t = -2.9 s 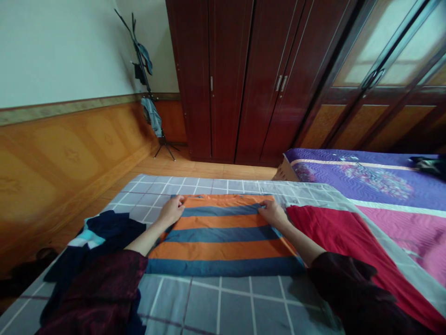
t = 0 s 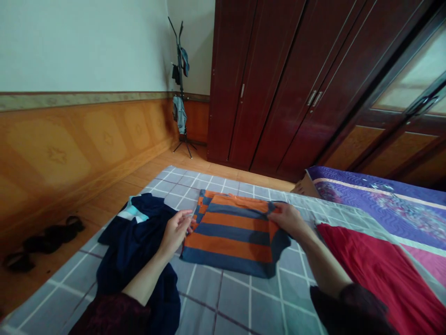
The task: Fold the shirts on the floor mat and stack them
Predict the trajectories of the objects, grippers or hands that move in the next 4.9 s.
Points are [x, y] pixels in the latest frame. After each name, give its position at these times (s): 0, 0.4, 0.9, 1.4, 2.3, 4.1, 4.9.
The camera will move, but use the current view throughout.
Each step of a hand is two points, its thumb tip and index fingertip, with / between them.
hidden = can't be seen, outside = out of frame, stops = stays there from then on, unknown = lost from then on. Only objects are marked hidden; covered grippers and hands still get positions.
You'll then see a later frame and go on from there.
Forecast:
orange and gray striped T-shirt: [233, 233] [223, 222] [223, 227] [239, 277] [234, 273] [338, 321] outside
left hand: [192, 217]/[192, 213] [199, 223]/[196, 217] [193, 236]/[192, 222] [209, 287]/[220, 264] [218, 238]/[216, 220] [260, 243]/[256, 236] [333, 235]/[326, 223]
right hand: [266, 217]/[262, 215] [209, 257]/[208, 238] [254, 262]/[245, 264] [299, 334]/[276, 302] [230, 279]/[230, 243] outside outside

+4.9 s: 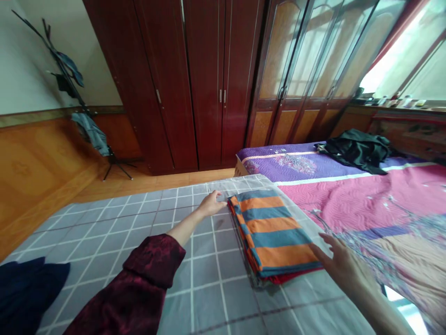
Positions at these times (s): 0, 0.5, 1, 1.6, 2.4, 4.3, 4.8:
orange and gray striped T-shirt: [272, 231] [264, 211] stops
navy polo shirt with light blue and white bands: [29, 293] [29, 293] outside [92, 299] [101, 291] outside [98, 265]
left hand: [227, 205]/[225, 197] [93, 278]/[101, 253] [50, 318]/[58, 308] [79, 320]/[101, 308] [106, 297]/[119, 293] outside outside/[1, 229]

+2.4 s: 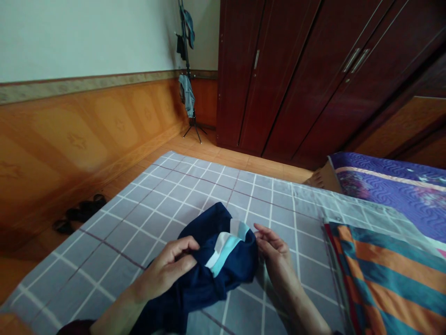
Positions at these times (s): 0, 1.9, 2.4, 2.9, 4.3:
navy polo shirt with light blue and white bands: [206, 265] hidden [259, 307] hidden [214, 255]
left hand: [202, 265]/[208, 265] [141, 167]/[125, 138] [161, 174]/[161, 175] unknown

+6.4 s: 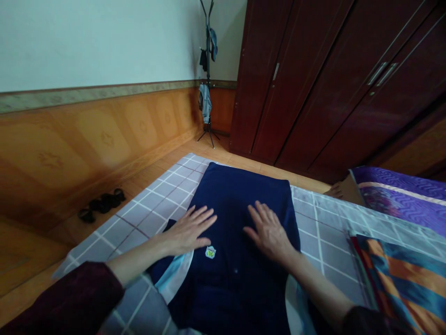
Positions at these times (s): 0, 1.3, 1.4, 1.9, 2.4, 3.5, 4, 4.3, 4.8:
navy polo shirt with light blue and white bands: [233, 237] [242, 250] [242, 252] [241, 260] [236, 247] [240, 239] [235, 241] [236, 240] [239, 240]
left hand: [205, 235]/[214, 214] outside outside outside [269, 316]/[268, 320] [267, 287]/[267, 286] [262, 318]/[269, 320] [245, 289]/[248, 302] [229, 269]/[229, 270]
right hand: [250, 227]/[252, 207] [351, 307]/[355, 321] [352, 300]/[351, 309] [282, 261]/[273, 250] [301, 256]/[291, 252] [283, 315]/[269, 292] [299, 256]/[288, 250] [302, 256]/[288, 241] [253, 278]/[253, 247]

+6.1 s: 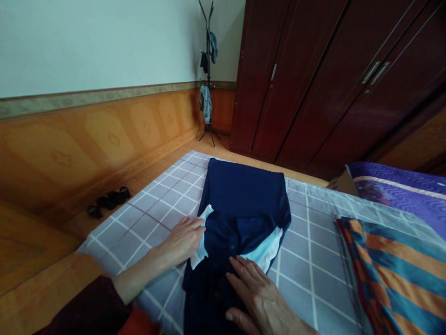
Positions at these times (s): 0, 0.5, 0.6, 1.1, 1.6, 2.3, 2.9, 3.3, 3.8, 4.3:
left hand: [201, 237]/[209, 232] [197, 212]/[206, 210] [191, 211]/[199, 210] [212, 233]/[221, 215] [262, 297]/[273, 270] [252, 277]/[273, 275] outside/[301, 311] outside/[294, 321] [241, 247]/[238, 250] [214, 239]/[222, 237]
right hand: [230, 314]/[224, 276] [228, 314]/[224, 280] [231, 318]/[226, 284] [259, 283]/[255, 273] [280, 241]/[283, 221] [283, 236]/[278, 225] [293, 231]/[290, 237] [286, 236]/[285, 238] [263, 272]/[268, 269] [281, 299]/[281, 306]

